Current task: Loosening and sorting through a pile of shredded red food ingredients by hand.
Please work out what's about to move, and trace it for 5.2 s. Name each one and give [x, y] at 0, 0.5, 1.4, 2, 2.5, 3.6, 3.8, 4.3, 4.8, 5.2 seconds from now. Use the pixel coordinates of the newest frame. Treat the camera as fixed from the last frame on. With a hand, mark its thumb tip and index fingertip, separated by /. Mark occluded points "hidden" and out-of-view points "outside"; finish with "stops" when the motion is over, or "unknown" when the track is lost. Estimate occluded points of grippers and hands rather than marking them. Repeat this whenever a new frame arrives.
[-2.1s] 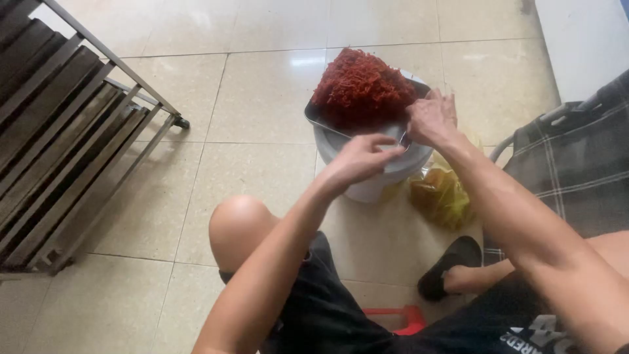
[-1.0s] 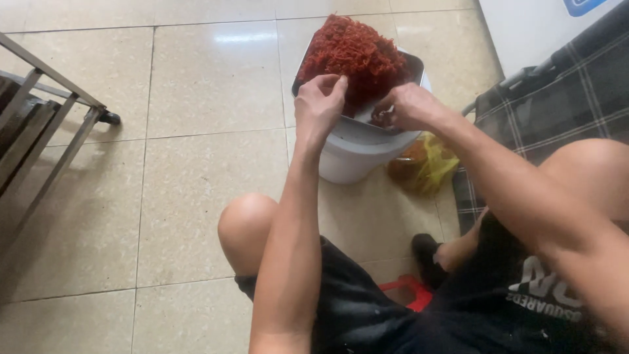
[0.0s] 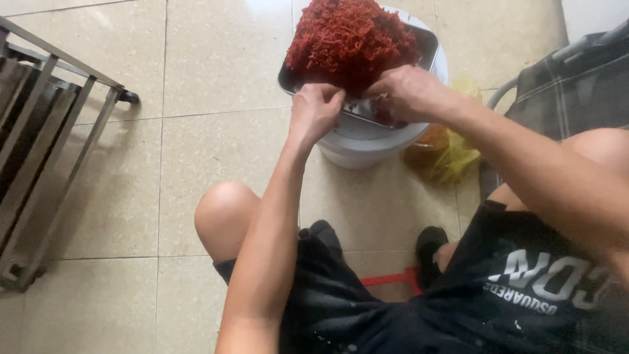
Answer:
small clump of red food shreds: hidden [381, 97] [390, 82] [397, 80] [393, 82] [384, 78] [385, 75] [380, 102] [392, 98] [388, 86]
left hand: [344, 97]/[347, 99] [381, 108]/[380, 96] [386, 100]/[383, 84] [387, 101]/[377, 84] [392, 91]/[391, 86] [378, 88]/[381, 85] [375, 84]/[378, 80] [376, 101]/[372, 99] [389, 106]/[386, 89] [383, 97]/[382, 89]
right hand: [375, 102]/[371, 100] [394, 96]/[383, 88] [399, 84]/[390, 71] [405, 83]/[395, 68] [400, 86]/[391, 74] [393, 83]/[391, 82] [398, 75]/[396, 74] [409, 92]/[405, 81] [399, 93]/[397, 88] [399, 81]/[403, 80]

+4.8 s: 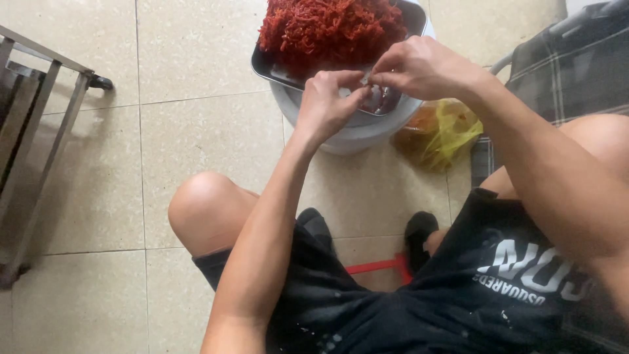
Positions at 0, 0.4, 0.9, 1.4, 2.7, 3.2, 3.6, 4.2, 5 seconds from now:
small clump of red food shreds: [370, 84] [365, 70] [361, 69] [363, 70] [361, 68] [364, 67] [363, 66] [359, 73] [358, 92]
left hand: [367, 93]/[363, 74] [359, 83]/[358, 74] [359, 77]/[358, 73] [357, 79]/[358, 74] [357, 78]/[354, 73] [361, 72]/[362, 75] [363, 78]/[363, 75] [359, 82]/[357, 77] [353, 100]/[356, 101]
right hand: [378, 78]/[375, 71] [377, 64]/[381, 62] [373, 64]/[371, 65] [372, 68]/[372, 68] [372, 65]/[370, 62] [371, 64]/[370, 62] [369, 66]/[365, 63] [365, 76]/[360, 70] [365, 90]/[366, 92]

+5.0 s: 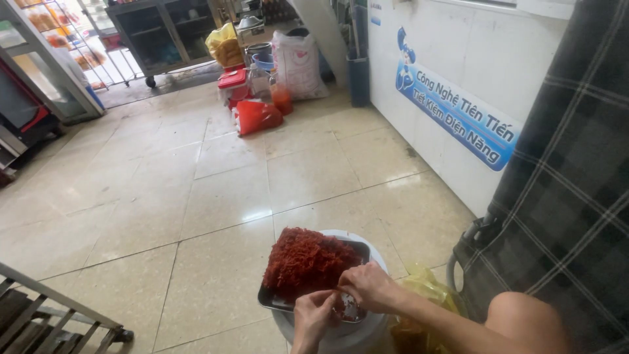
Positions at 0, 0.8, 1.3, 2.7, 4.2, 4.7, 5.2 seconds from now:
small clump of red food shreds: [338, 289] [331, 261] [335, 278] [332, 273] stops
left hand: [334, 296]/[338, 296] [324, 263]/[328, 263] [320, 280]/[323, 278] [330, 280]/[330, 270] [329, 277]/[330, 274] [334, 275]/[328, 272] [326, 277]/[327, 273]
right hand: [342, 287]/[344, 288] [336, 263]/[335, 261] [352, 269]/[350, 274] [339, 273]/[339, 272] [339, 270]/[338, 269] [338, 266]/[339, 264] [348, 249]/[351, 249]

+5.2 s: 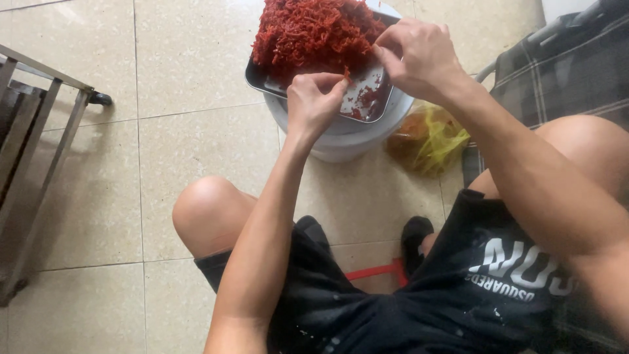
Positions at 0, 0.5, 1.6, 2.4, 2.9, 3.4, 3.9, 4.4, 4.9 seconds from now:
small clump of red food shreds: [347, 74] [353, 76] [350, 85] [349, 68] [347, 63] [335, 59] [335, 61] [347, 62] [351, 58]
left hand: [341, 84]/[343, 79] [350, 86]/[348, 79] [338, 83]/[337, 79] [346, 81]/[345, 67] [344, 72]/[343, 66] [330, 65]/[326, 57] [331, 66]/[328, 59] [344, 69]/[344, 66] [344, 63]/[343, 56]
right hand: [379, 47]/[382, 49] [360, 75]/[356, 72] [363, 85]/[368, 80] [361, 78]/[353, 71] [361, 66]/[357, 64] [379, 33]/[370, 33] [368, 60]/[363, 56] [361, 66]/[359, 64] [367, 58]/[364, 54]

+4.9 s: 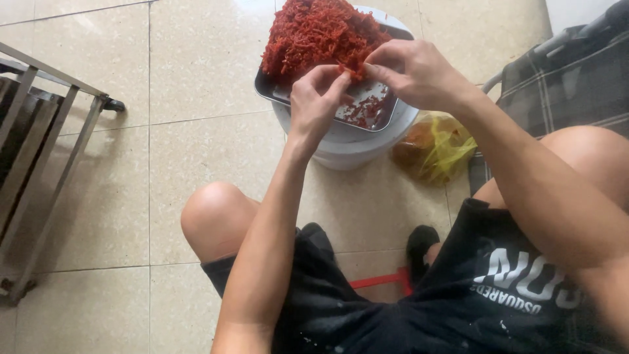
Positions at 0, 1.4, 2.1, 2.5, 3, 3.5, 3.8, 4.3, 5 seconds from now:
left hand: [347, 77]/[346, 70] [352, 85]/[349, 77] [350, 85]/[349, 80] [345, 84]/[341, 79] [354, 86]/[358, 82] [353, 86]/[358, 81] [353, 93]/[358, 88] [354, 95]/[360, 90] [350, 89]/[356, 87]
right hand: [370, 72]/[366, 68] [362, 83]/[359, 76] [369, 74]/[361, 66] [376, 64]/[372, 67] [373, 72]/[367, 66] [365, 86]/[360, 79] [366, 85]/[360, 85] [370, 88]/[360, 86] [362, 84]/[355, 80]

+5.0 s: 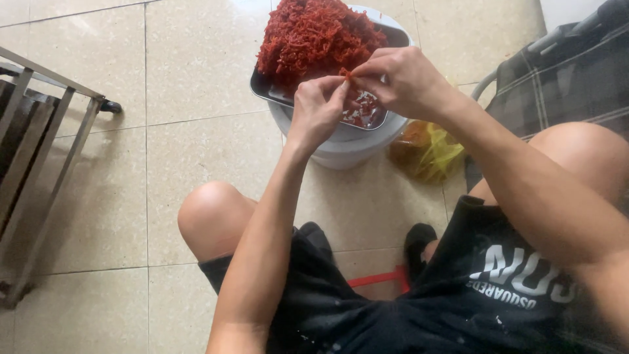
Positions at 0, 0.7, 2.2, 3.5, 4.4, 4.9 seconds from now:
small clump of red food shreds: [346, 74] [347, 67] [355, 97] [358, 88] [356, 81] [354, 80]
left hand: [349, 85]/[355, 83] [330, 76]/[335, 72] [350, 106]/[343, 99] [357, 96]/[354, 90] [353, 85]/[353, 86] [351, 86]/[355, 84]
right hand: [361, 80]/[353, 77] [370, 64]/[366, 59] [370, 94]/[361, 86] [366, 84]/[362, 81] [364, 77]/[362, 78] [361, 73]/[358, 80]

